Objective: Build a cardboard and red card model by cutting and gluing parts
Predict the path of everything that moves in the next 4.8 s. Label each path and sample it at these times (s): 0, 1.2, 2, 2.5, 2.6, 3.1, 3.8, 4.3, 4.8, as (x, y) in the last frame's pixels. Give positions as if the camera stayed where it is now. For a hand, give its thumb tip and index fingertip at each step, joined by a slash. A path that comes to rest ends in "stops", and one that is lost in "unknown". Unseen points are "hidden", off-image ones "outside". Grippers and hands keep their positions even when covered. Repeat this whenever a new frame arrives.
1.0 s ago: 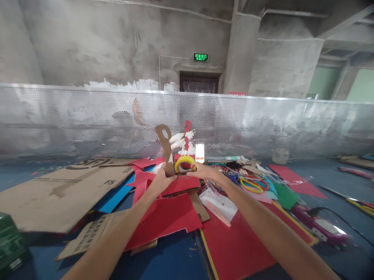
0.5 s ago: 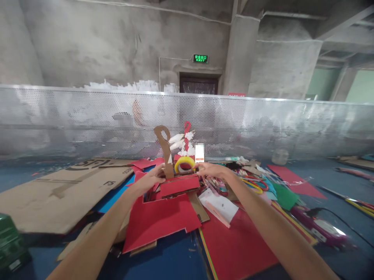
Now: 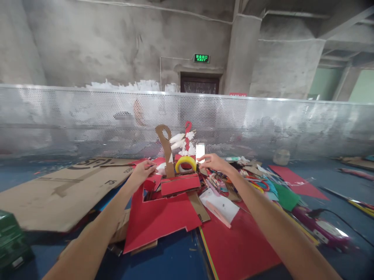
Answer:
red box model with cardboard hook: (177, 183) (177, 183) (177, 182) (175, 183) (174, 183) (172, 186) (169, 195) (182, 183) (184, 179)
left hand: (159, 166)/(155, 166) (158, 174)/(157, 173) (173, 173)/(175, 168) (171, 176)/(172, 175) (169, 177)/(171, 174) (167, 170)/(166, 168) (170, 165)/(177, 161) (172, 165)/(176, 162) (183, 179)/(182, 173)
right hand: (202, 167)/(198, 163) (202, 168)/(200, 167) (201, 176)/(200, 179) (204, 173)/(195, 173) (198, 171)/(192, 171) (188, 175)/(183, 173) (168, 178)/(168, 172) (182, 163)/(187, 159) (181, 165)/(188, 161)

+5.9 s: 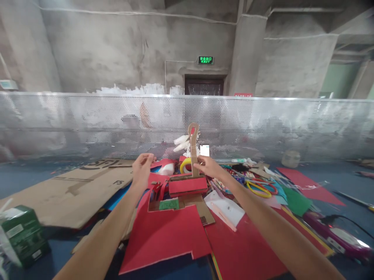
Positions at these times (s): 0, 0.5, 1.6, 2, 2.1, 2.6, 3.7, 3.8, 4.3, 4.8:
red box model with cardboard hook: (189, 184) (190, 184) (195, 173) (196, 171) (197, 168) (208, 153) (183, 180) stops
narrow red card scrap: (159, 180) (159, 180) (169, 180) (164, 169) (163, 166) (168, 175) hidden hidden hidden hidden
left hand: (154, 155)/(153, 158) (158, 167)/(158, 170) (167, 183)/(166, 182) (161, 171)/(165, 167) (158, 171)/(163, 165) (178, 193)/(180, 192) (172, 172)/(173, 172) stops
right hand: (194, 164)/(191, 163) (196, 168)/(193, 164) (203, 160)/(202, 158) (205, 157)/(205, 155) (207, 155)/(207, 153) (222, 144)/(223, 143) (196, 163)/(195, 158) (205, 161)/(204, 157) (234, 184)/(232, 174) (237, 175)/(236, 163)

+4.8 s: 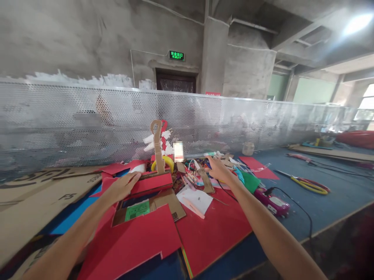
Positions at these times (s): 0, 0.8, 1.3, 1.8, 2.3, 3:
red box model with cardboard hook: (155, 181) (157, 179) (156, 179) (156, 179) (157, 178) (159, 154)
notched red card sheet: (136, 239) (136, 239) (136, 239) (136, 239) (149, 224) (168, 242)
long cardboard piece with green label: (131, 212) (131, 212) (131, 212) (129, 213) (139, 200) (193, 175)
left hand: (139, 175)/(142, 174) (144, 184)/(142, 172) (144, 185)/(143, 172) (145, 185)/(143, 172) (141, 183)/(142, 173) (140, 184)/(143, 174)
right hand: (207, 169)/(206, 157) (170, 205)/(167, 195) (167, 204)/(166, 191) (164, 205)/(163, 194) (174, 180)/(175, 184) (215, 155)/(212, 157)

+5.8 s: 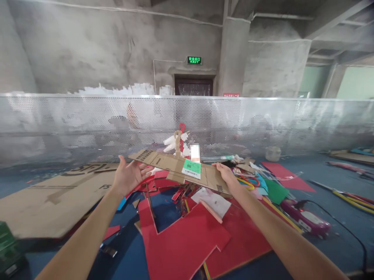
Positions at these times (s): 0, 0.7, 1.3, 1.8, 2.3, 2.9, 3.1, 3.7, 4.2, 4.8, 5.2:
red box model with cardboard hook: (178, 146) (178, 146) (178, 146) (178, 146) (178, 146) (178, 158) (179, 161) (180, 164) stops
long cardboard piece with green label: (178, 170) (163, 167) (150, 150) (146, 176) (147, 181) (143, 190) (137, 194) (133, 201) (132, 204) (133, 202) (135, 201)
left hand: (128, 155)/(150, 156) (165, 158)/(162, 151) (152, 145)/(147, 143) (159, 167)/(160, 167) (169, 166)/(163, 171) (168, 171)/(164, 178) (167, 176)/(162, 180) (164, 181)/(165, 180) (169, 226)/(178, 190) (183, 214)/(182, 185) (185, 214)/(182, 186)
right hand: (214, 164)/(212, 167) (190, 156)/(189, 156) (178, 155)/(176, 160) (184, 164)/(175, 163) (185, 162)/(178, 159) (180, 165)/(177, 164) (181, 169)/(178, 166) (179, 174)/(182, 173) (179, 172)/(180, 173) (179, 171)/(180, 171) (184, 162)/(184, 165)

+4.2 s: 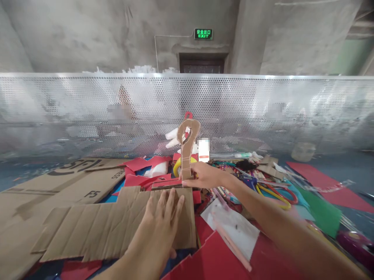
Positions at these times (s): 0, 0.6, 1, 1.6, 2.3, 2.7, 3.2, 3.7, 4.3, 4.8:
long cardboard piece with green label: (120, 226) (117, 230) (120, 228) (121, 220) (119, 223) (116, 223) (117, 224) (120, 221) (120, 218) (121, 217)
pink pen: (234, 247) (234, 247) (234, 247) (234, 247) (239, 247) (211, 192) (211, 180) (200, 161) (204, 168) (202, 172)
left hand: (171, 255)/(183, 203) (191, 249)/(188, 199) (194, 249)/(188, 200) (185, 245)/(186, 198) (184, 243)/(187, 196) (183, 245)/(187, 198) (184, 246)/(188, 196) (181, 245)/(185, 196) (181, 244)/(186, 196) (178, 244)/(186, 196)
right hand: (184, 183)/(186, 183) (185, 180)/(186, 180) (192, 170)/(192, 173) (217, 198)/(219, 195) (223, 236)/(234, 231) (203, 187)/(204, 189) (207, 175)/(203, 179) (205, 161)/(202, 162) (194, 170)/(194, 167) (195, 178)/(194, 179)

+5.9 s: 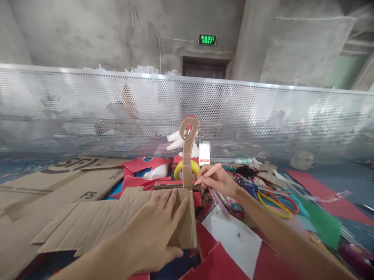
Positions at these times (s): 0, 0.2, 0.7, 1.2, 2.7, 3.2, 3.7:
long cardboard piece with green label: (120, 222) (121, 222) (122, 215) (128, 221) (134, 219) (132, 224) (133, 225)
pink pen: (208, 173) (211, 174) (207, 177) (207, 178) (208, 178) (209, 179) (217, 171)
left hand: (177, 253)/(187, 201) (176, 246)/(187, 201) (176, 225)/(192, 200) (187, 230)/(199, 206) (183, 231)/(199, 207) (184, 233)/(200, 208) (189, 232)/(201, 209)
right hand: (201, 179)/(199, 182) (206, 170)/(199, 176) (199, 182)/(194, 177) (198, 185)/(194, 180) (198, 185)/(195, 182) (198, 185)/(195, 182) (212, 173)/(199, 178)

